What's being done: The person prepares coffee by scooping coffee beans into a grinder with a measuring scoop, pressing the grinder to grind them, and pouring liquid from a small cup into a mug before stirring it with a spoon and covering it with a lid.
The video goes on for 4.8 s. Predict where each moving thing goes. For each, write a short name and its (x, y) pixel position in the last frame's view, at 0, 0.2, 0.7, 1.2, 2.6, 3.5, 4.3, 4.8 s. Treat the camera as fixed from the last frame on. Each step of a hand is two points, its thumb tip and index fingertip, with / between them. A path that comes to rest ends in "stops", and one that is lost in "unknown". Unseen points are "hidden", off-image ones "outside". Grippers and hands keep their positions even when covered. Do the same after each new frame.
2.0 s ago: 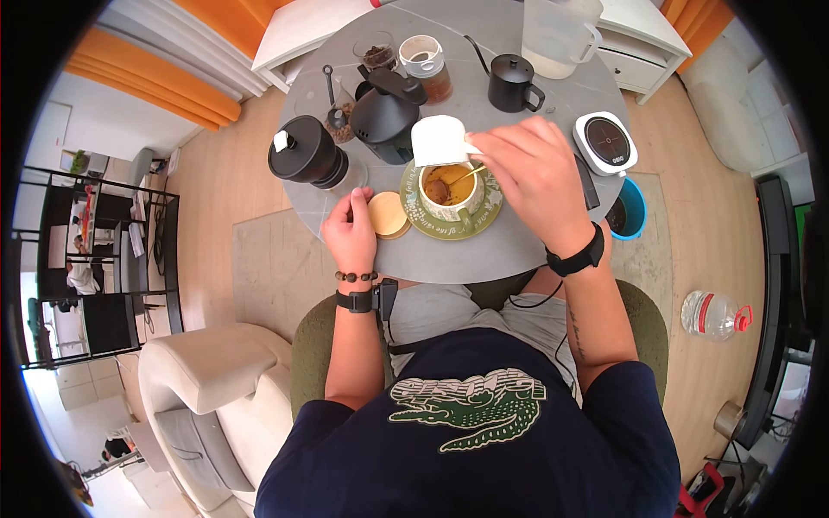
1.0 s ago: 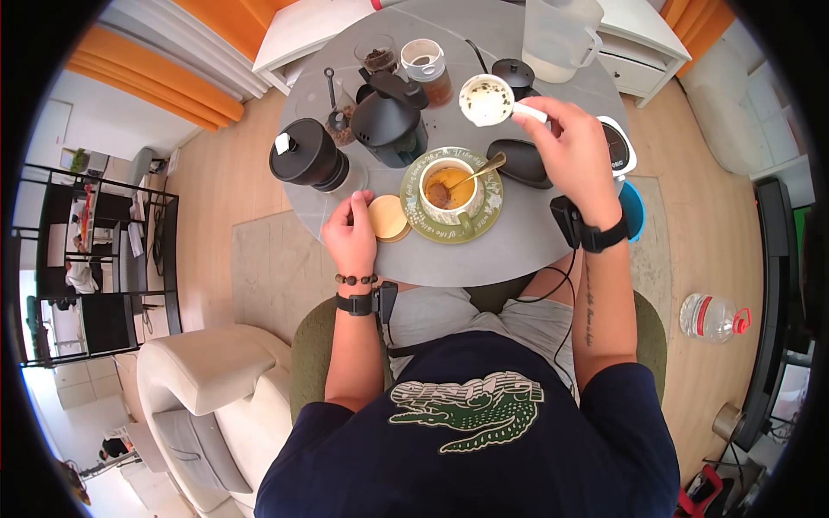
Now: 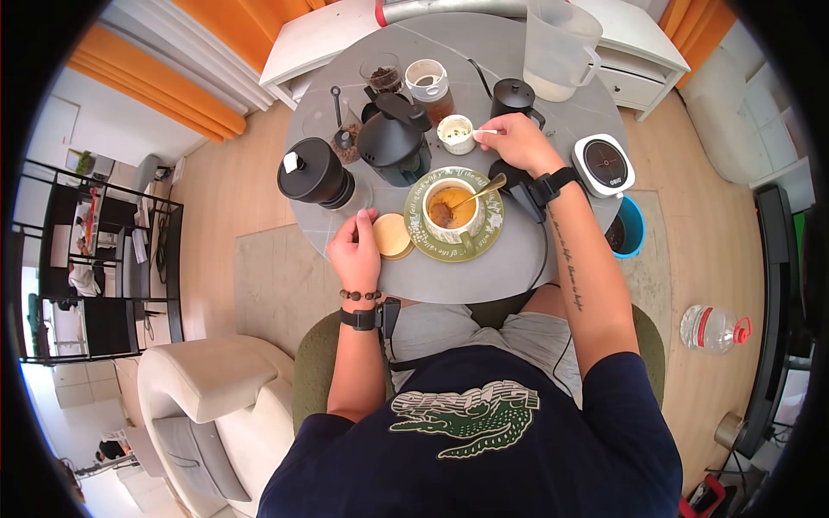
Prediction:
gold spoon: (477, 194) (477, 194) (477, 194) (477, 194) (476, 196) (494, 140) (481, 128) (481, 126)
round wooden lid: (392, 236) (392, 236) (392, 236) (394, 235) (384, 235) (386, 236) (388, 229) (420, 189)
right hand: (475, 136)/(481, 141) (476, 137)/(484, 142) (482, 140)/(496, 127) (500, 158)/(501, 148) (501, 193)/(494, 185) (528, 133)/(525, 123) (495, 116)/(505, 103) (463, 207)/(455, 166)

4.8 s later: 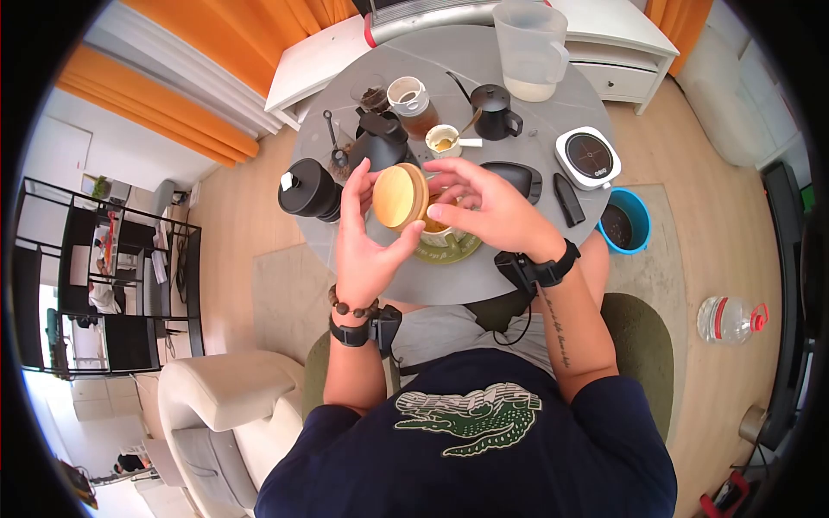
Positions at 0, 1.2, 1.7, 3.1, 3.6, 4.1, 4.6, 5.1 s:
round wooden lid: (399, 197) (428, 201) (425, 207) stops
left hand: (418, 225)/(367, 161) (378, 226)/(353, 198) (389, 229)/(371, 202) stops
right hand: (433, 210)/(427, 171) (437, 227)/(426, 171) (433, 229)/(427, 191) (454, 143)/(455, 123) (501, 111)/(506, 123) (484, 91)/(487, 84) (484, 94)/(488, 88) (496, 122)/(486, 89)

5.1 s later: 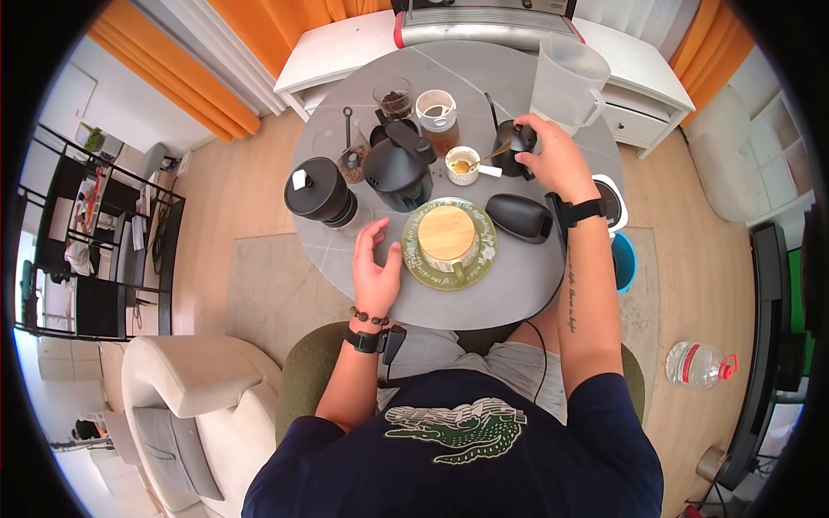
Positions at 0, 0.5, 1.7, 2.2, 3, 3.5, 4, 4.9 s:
black gooseneck kettle: (513, 148) (509, 147) (583, 128) (531, 172) (503, 168) (493, 160) (488, 152) (479, 146)
black kettle lid: (517, 133) (512, 133) (594, 105) (521, 148) (488, 148) (477, 141) (473, 134) (466, 135)
right hand: (522, 158)/(519, 124) (518, 153)/(521, 123) (623, 125)/(610, 149) (550, 145)/(556, 166) (499, 140)/(523, 158) (487, 130)/(511, 146) (485, 121)/(508, 135) (477, 116)/(493, 127)

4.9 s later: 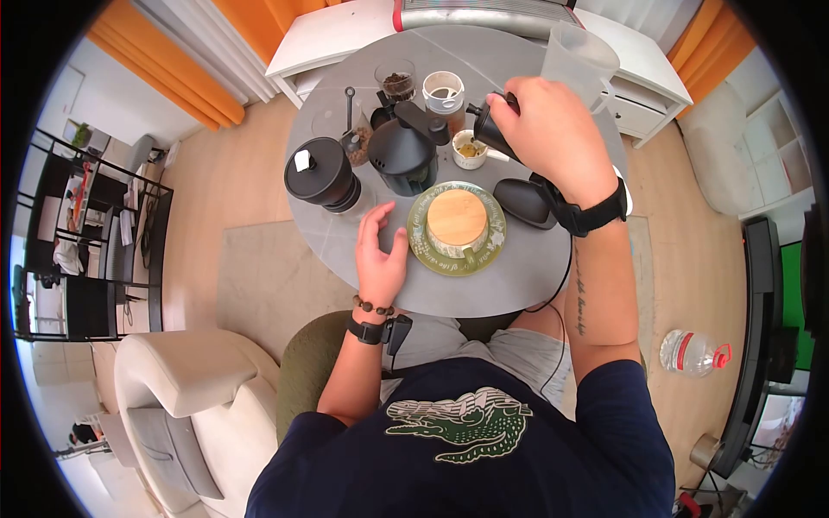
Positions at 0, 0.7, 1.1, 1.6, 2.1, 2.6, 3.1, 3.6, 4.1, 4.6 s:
black gooseneck kettle: (496, 129) (508, 137) (534, 148) (597, 167) (586, 181) (592, 172) (583, 175) (546, 230) (539, 227) (493, 195)
black kettle lid: (483, 118) (494, 119) (529, 121) (609, 152) (590, 165) (582, 156) (585, 163) (574, 214) (571, 200) (681, 172)
right hand: (499, 99)/(512, 111) (514, 104)/(528, 124) (558, 120)/(555, 148) (624, 188)/(606, 192) (608, 209)/(588, 212) (581, 223)/(583, 214) (582, 237)/(594, 222) (567, 202)/(585, 208) (585, 183)/(594, 186) (698, 168)/(688, 164)

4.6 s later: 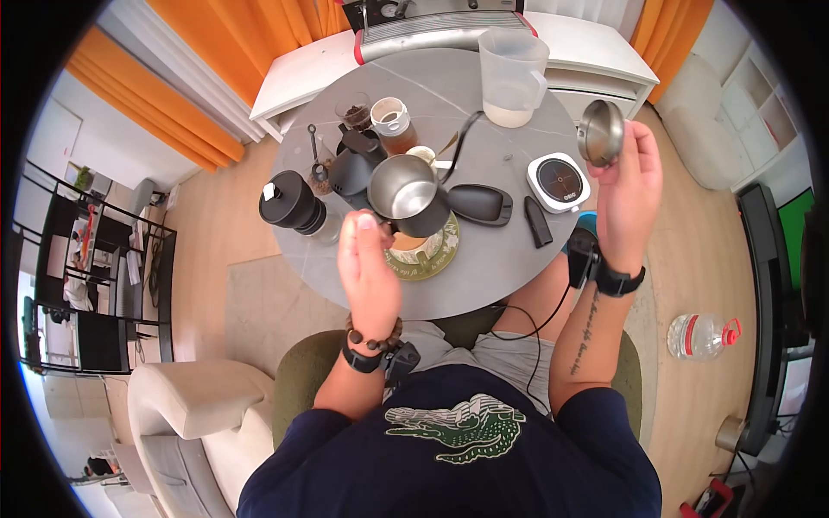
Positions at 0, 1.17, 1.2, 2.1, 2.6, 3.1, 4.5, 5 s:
black gooseneck kettle: (409, 196) (382, 192) (387, 190) (511, 165) (538, 175) (475, 152) (465, 142) (465, 142)
black kettle lid: (601, 133) (450, 137) stops
left hand: (364, 217)/(386, 230) (354, 234)/(373, 232) (361, 232)/(380, 230) (537, 221)/(537, 208) (411, 236)/(418, 223) (346, 255)/(346, 245) (375, 246)/(364, 229) (375, 251)/(362, 230)
right hand: (618, 124)/(607, 123) (487, 123)/(496, 123) (488, 129)/(496, 130) (547, 186)/(539, 187) (569, 167)/(563, 178) (494, 145)/(496, 158) (453, 238)/(456, 224) (457, 243)/(460, 231)

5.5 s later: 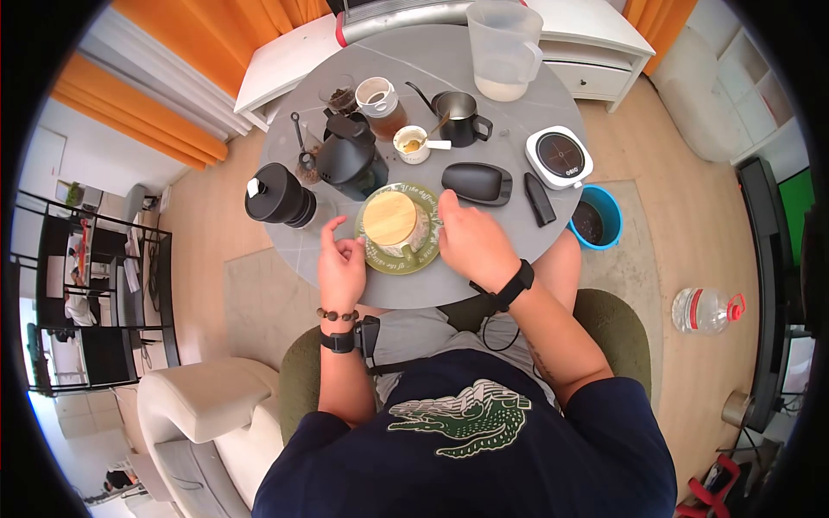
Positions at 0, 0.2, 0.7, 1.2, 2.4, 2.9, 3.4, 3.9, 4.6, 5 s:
black oval device: (477, 183) (477, 183) (472, 184) (462, 191) stops
left hand: (361, 240)/(344, 219) (355, 237)/(339, 219) (347, 224)/(340, 219) (340, 225)/(336, 221) stops
right hand: (446, 229)/(450, 213) (440, 237)/(445, 217) (484, 206)/(483, 160) (464, 210)/(485, 175) (463, 206)/(463, 182) (463, 216)/(461, 201) (460, 209)/(459, 197) (447, 157)/(449, 141) (434, 157)/(440, 146) (461, 192)/(465, 157)

